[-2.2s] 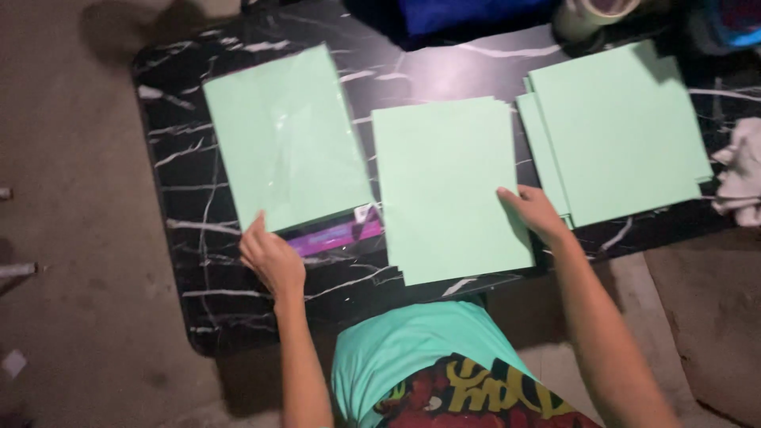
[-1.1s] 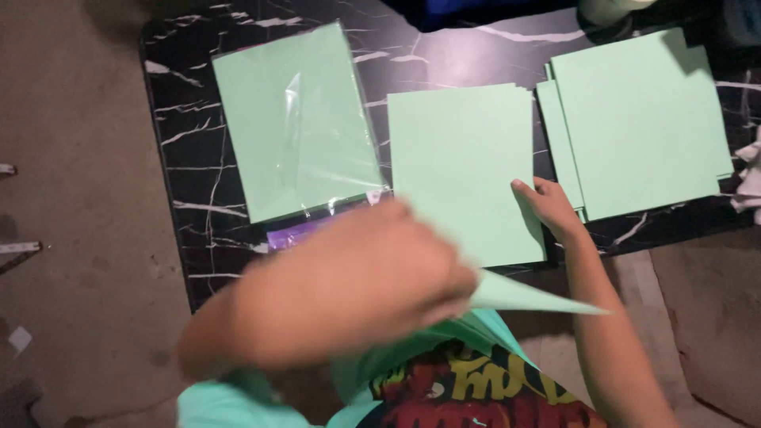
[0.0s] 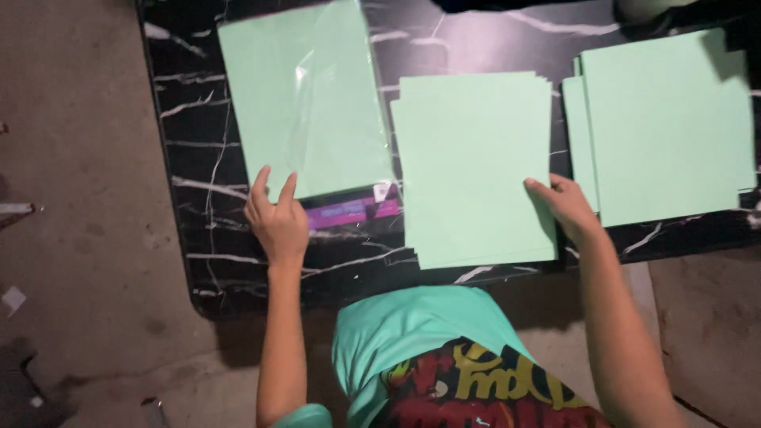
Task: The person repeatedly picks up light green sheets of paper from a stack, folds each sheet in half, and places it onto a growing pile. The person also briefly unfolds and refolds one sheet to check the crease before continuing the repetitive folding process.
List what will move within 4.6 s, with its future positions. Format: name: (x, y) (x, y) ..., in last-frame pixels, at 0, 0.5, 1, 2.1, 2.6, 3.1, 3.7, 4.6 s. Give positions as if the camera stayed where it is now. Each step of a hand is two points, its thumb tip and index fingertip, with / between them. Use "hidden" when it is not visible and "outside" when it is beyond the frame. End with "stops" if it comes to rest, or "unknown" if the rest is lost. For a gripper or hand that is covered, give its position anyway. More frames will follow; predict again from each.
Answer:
light green paper sheet: (306, 101) (312, 116) (369, 316) (476, 178) (472, 169) (472, 169) (472, 169) hidden
light green paper sheet: hidden hidden (302, 108) (302, 108) (302, 108) (307, 137) outside (481, 179)
left hand: (300, 192)/(301, 169) (301, 209)/(307, 199) (361, 370)/(366, 347) (439, 105)/(439, 93) (302, 195)/(287, 174) (295, 229)/(302, 212) (447, 359)/(451, 358) (430, 118)/(432, 80)

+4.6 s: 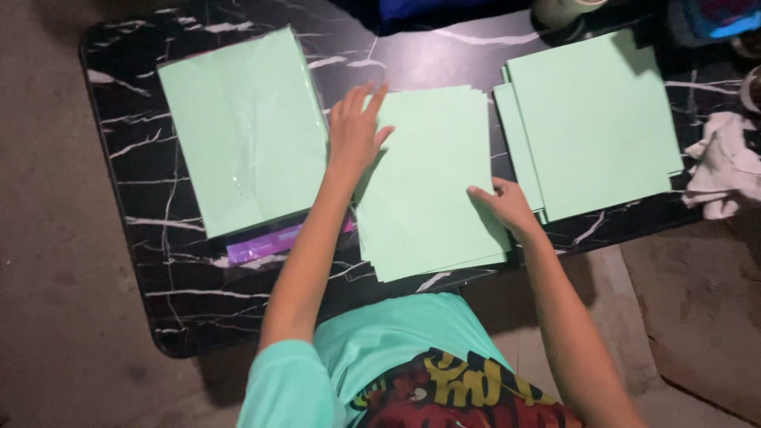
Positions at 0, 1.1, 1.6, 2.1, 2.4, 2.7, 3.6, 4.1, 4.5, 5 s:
light green paper sheet: (428, 181) (396, 179) (396, 179) hidden hidden hidden hidden hidden hidden hidden
light green paper sheet: (244, 133) (277, 232) (391, 271) (427, 186) (426, 177) (426, 177) (426, 177) (426, 177) (426, 177) hidden
light green paper sheet: hidden hidden (250, 133) (250, 133) (250, 133) (250, 133) (248, 245) (353, 374) (403, 213) (380, 189)
left hand: (383, 130)/(379, 95) (293, 328)/(295, 319) (370, 230)/(369, 233) (384, 126)/(378, 114) (296, 166)/(293, 148) (274, 230)/(260, 210) (270, 330)/(264, 320) (285, 421)/(305, 394) (375, 135)/(373, 132) (342, 140)/(334, 118)
right hand: (473, 185)/(478, 189) (478, 187)/(486, 188) (480, 186)/(482, 184) (492, 171)/(490, 183) (478, 190)/(485, 189) (481, 190)/(488, 191) (484, 189)/(491, 189) (487, 191)/(492, 188) (491, 188)/(490, 185) (473, 187)/(478, 189)

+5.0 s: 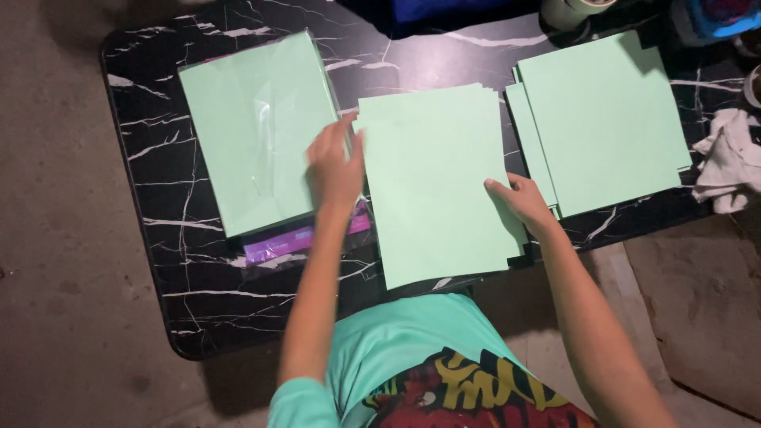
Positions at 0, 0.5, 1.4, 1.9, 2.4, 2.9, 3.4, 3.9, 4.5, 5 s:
light green paper sheet: (264, 133) (264, 133) (291, 207) (385, 247) (440, 182) (437, 180) (437, 180) (437, 180) (437, 180) hidden
light green paper sheet: hidden hidden hidden (263, 132) (263, 132) (263, 132) (263, 132) (294, 201) (505, 250) (439, 184)
left hand: (358, 139)/(350, 118) (281, 229)/(266, 210) (281, 306)/(279, 300) (380, 184)/(379, 176) (401, 124)/(393, 117) (336, 174)/(328, 149) (279, 220)/(274, 203) (346, 280)/(343, 276) (466, 182)/(470, 170) (393, 123)/(386, 102)
right hand: (485, 184)/(490, 186) (501, 171)/(497, 188) (498, 176)/(499, 195) (500, 180)/(496, 190) (502, 169)/(491, 181) (496, 174)/(496, 180) (508, 171)/(503, 180) (513, 166)/(505, 194) (513, 169)/(498, 186) (492, 181)/(493, 188)

